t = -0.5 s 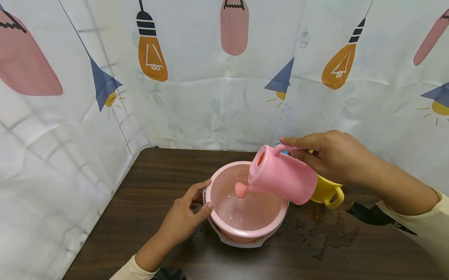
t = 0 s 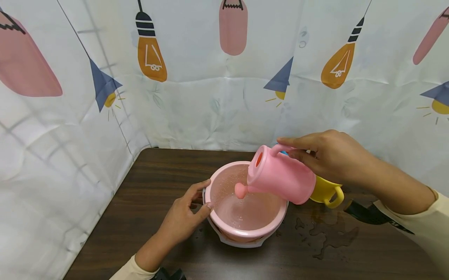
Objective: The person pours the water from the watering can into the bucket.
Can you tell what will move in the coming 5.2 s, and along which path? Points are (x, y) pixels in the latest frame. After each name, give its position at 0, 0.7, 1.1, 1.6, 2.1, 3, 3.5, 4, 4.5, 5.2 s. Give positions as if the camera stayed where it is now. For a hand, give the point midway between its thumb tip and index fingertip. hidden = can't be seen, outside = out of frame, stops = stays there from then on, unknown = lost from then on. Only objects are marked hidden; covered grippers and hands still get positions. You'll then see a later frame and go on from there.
pink watering can: (283, 177) (291, 177) (299, 179) (308, 184) (313, 188) (360, 163) (379, 156) (382, 160) (373, 170) (365, 178)
right hand: (282, 153) (303, 156) (318, 161) (335, 173) (345, 189) (392, 176) (411, 171) (399, 180) (391, 190) (376, 195)

